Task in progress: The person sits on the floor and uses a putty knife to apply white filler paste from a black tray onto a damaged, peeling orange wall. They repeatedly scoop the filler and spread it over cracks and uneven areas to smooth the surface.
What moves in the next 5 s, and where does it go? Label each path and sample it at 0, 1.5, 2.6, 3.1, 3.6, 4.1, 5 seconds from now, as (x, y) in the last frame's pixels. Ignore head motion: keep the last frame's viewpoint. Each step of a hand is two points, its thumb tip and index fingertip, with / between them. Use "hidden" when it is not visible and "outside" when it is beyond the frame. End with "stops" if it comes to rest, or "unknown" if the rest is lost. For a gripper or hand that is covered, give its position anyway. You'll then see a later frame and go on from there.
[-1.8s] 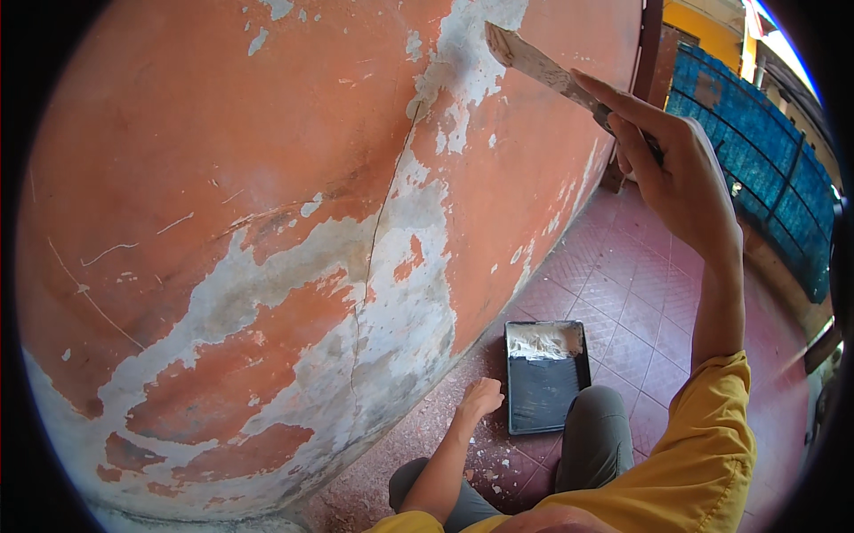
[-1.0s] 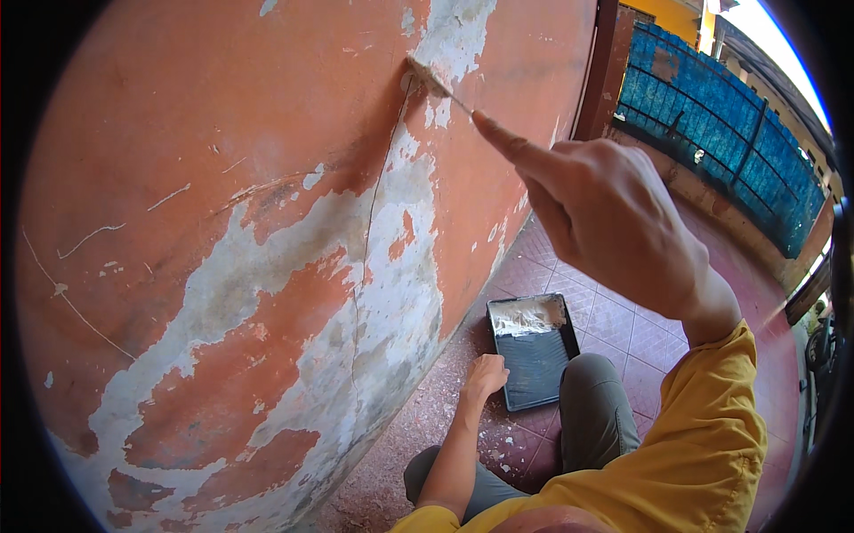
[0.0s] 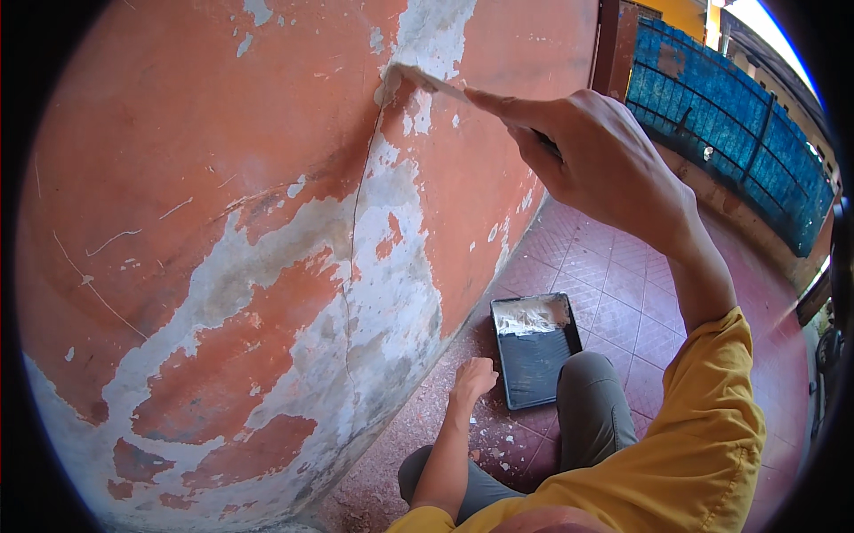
putty knife with black handle: (470, 100) (492, 66) (474, 81) (487, 34) (449, 149) (451, 140) (486, 57)
left hand: (497, 374)/(488, 374) (488, 378)/(480, 377) (482, 380)/(473, 379) stops
right hand: (536, 132)/(489, 104) (552, 104)/(512, 69) (510, 120)/(494, 90) (531, 80)/(509, 54) (508, 197)/(474, 145) (496, 196)/(469, 138) (527, 121)/(495, 67)

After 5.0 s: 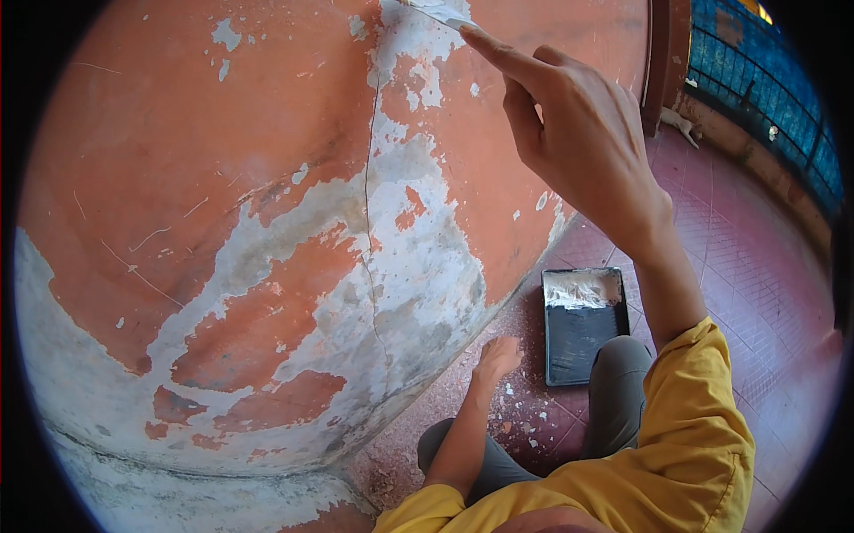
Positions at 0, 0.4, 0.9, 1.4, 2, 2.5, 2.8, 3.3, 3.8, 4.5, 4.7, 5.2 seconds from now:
putty knife with black handle: (460, 25) (437, 137) (444, 83) (486, 55) (507, 86) (640, 237) (633, 327) (629, 347) (589, 321) (624, 315) (589, 351) (574, 363)
black paint tray with white filler: (586, 325) (586, 325) (586, 325) (586, 325) (586, 325) (586, 325) (586, 325) (586, 325) (589, 324) (554, 343) (530, 366) (531, 365)
left hand: (521, 353)/(512, 353) (524, 351)/(516, 350) (523, 351)/(514, 349) (518, 352)/(510, 351) (514, 354)/(506, 353) (514, 374)/(502, 375) (524, 391)/(507, 397) (557, 391)/(559, 394) (560, 386)/(561, 394) (482, 376)/(465, 361) (448, 377)/(433, 359) (446, 377)/(432, 362)
right hand: (521, 87)/(472, 35) (505, 203)/(458, 147) (499, 152)/(458, 98) (512, 102)/(498, 65) (538, 102)/(499, 87) (646, 242)/(635, 230) (641, 332)/(637, 321) (635, 359)/(633, 352) (599, 339)/(597, 324) (636, 314)/(630, 326) (598, 349)/(605, 350) (583, 361)/(588, 355)

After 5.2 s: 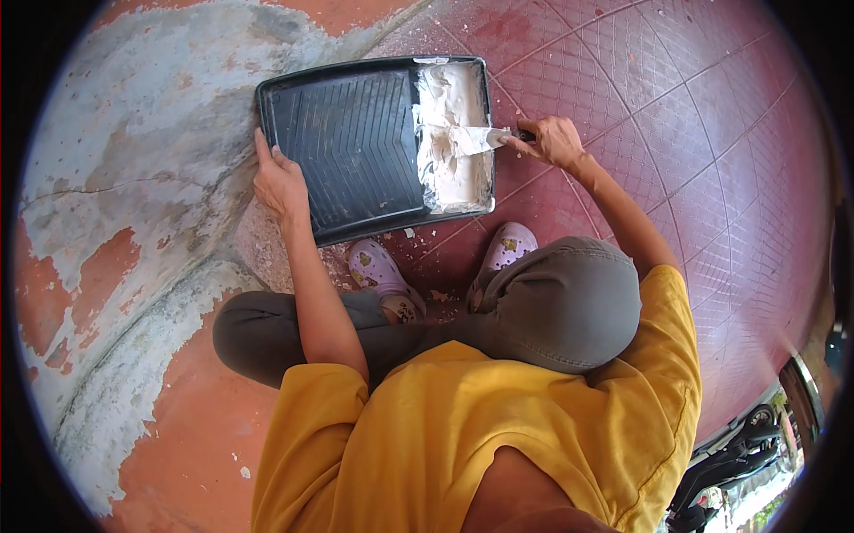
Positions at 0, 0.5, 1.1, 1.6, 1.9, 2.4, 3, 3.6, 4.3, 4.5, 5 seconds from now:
putty knife with black handle: (496, 137) (566, 138) (505, 117) (490, 114) (550, 115) (507, 98) (546, 87) (545, 92) (487, 93) (492, 114) (496, 116)
left hand: (274, 150)/(256, 132) (274, 155)/(255, 140) (277, 170)/(258, 154) (277, 168)/(257, 152) (276, 170)/(257, 155) (276, 173)/(256, 159) (277, 177)/(258, 163) (275, 177)/(256, 163) (273, 171)/(254, 155) stops
right hand: (508, 141)/(524, 132) (569, 145)/(589, 144) (511, 125)/(511, 107) (502, 121)/(506, 108) (557, 121)/(562, 112) (522, 107)/(497, 90) (572, 108)/(542, 92) (566, 105)/(540, 88) (511, 85)/(510, 86) (515, 110)/(517, 111) (518, 113)/(519, 114)

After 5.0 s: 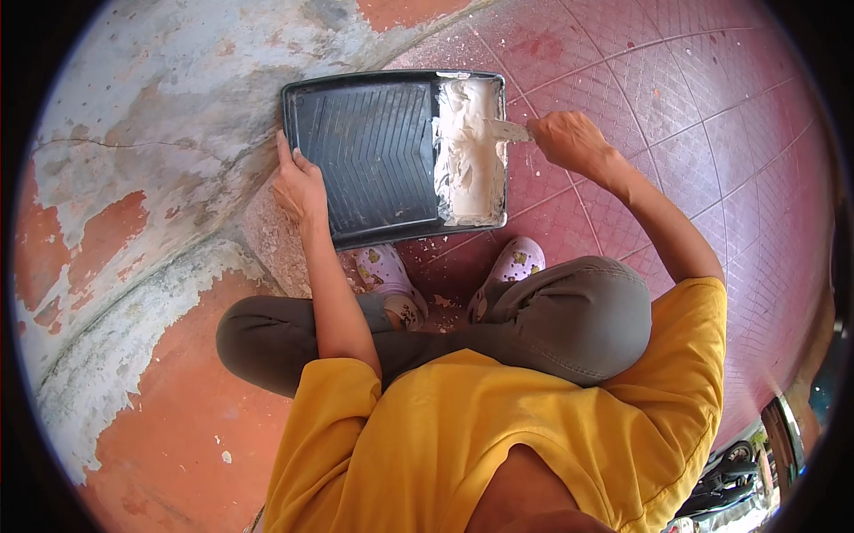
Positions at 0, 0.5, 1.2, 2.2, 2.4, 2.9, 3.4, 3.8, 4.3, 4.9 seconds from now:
putty knife with black handle: (523, 132) (523, 142) (517, 153) (512, 162) (508, 159) (495, 153) hidden hidden hidden hidden
black paint tray with white filler: (398, 156) (396, 156) (394, 157) (390, 158) (391, 157) (419, 173) (446, 173) (424, 187) stops
left hand: (297, 151)/(280, 132) (298, 142)/(282, 119) (299, 145)/(282, 122) (299, 148)/(283, 123) (301, 147)/(284, 127) (340, 198)/(325, 188) (383, 174)/(352, 183) (132, 142)/(99, 172) (183, 101)/(142, 116) (184, 107)/(141, 120)
right hand: (545, 132)/(546, 133) (538, 145)/(540, 148) (530, 160)/(532, 161) (526, 161)/(528, 166) (522, 156)/(528, 157) (506, 149)/(492, 153) unknown

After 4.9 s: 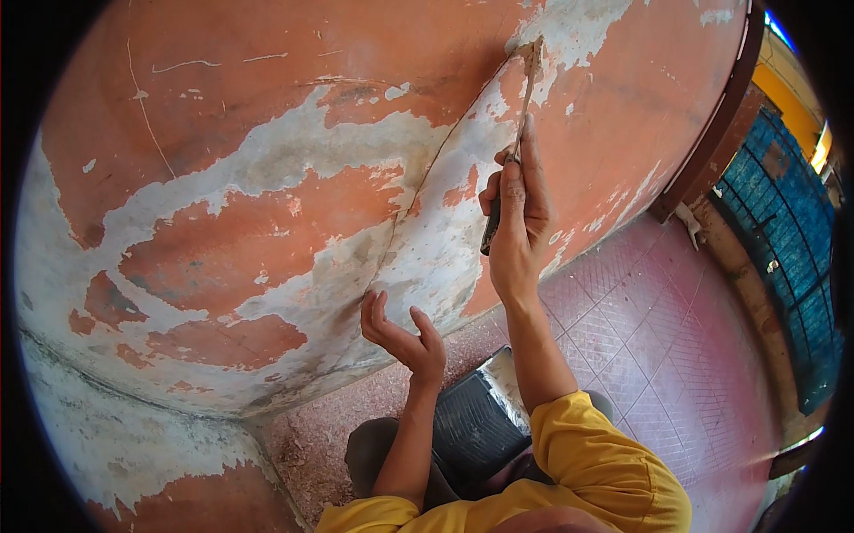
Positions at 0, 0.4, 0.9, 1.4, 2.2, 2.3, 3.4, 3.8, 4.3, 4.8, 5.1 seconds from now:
putty knife with black handle: (515, 149) (518, 135) (513, 137) (566, 114) (564, 98) (560, 110) (633, 184) (537, 171) (521, 163) (512, 138) (510, 143)
right hand: (506, 171)/(523, 126) (503, 169)/(521, 121) (521, 184)/(518, 127) (581, 171)/(572, 120) (593, 149)/(575, 99) (586, 167)/(566, 119) (651, 203)/(626, 149) (560, 178)/(539, 139) (539, 175)/(531, 135) (503, 178)/(517, 131) (516, 196)/(515, 142)

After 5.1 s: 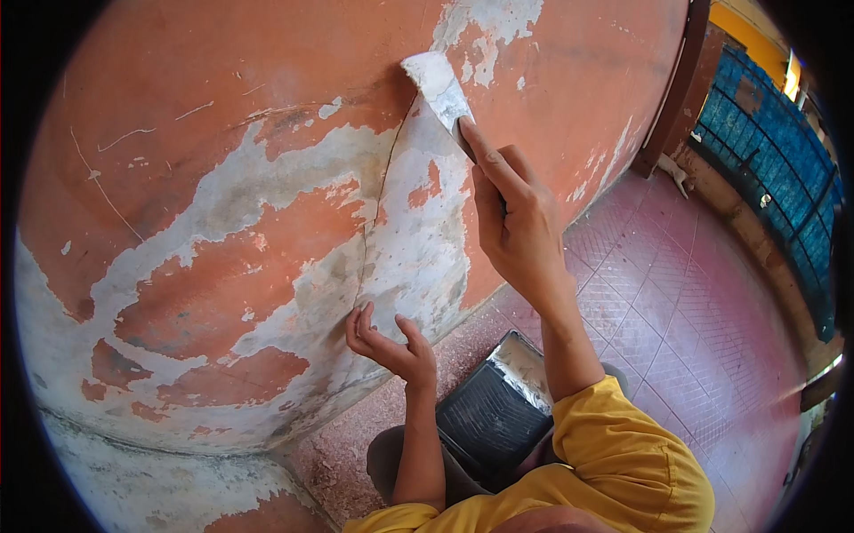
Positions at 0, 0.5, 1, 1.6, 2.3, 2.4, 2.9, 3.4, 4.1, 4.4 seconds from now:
putty knife with black handle: (462, 129) (499, 89) (516, 83) (544, 150) (441, 155) (431, 166) (429, 166) (419, 162) (504, 129) (470, 169)
right hand: (479, 182)/(466, 128) (525, 138)/(507, 93) (543, 133)/(521, 84) (559, 161)/(529, 125) (428, 183)/(450, 135) (426, 182)/(450, 131) (427, 176)/(444, 125) (412, 169)/(435, 121) (504, 157)/(501, 109) (501, 206)/(481, 155)

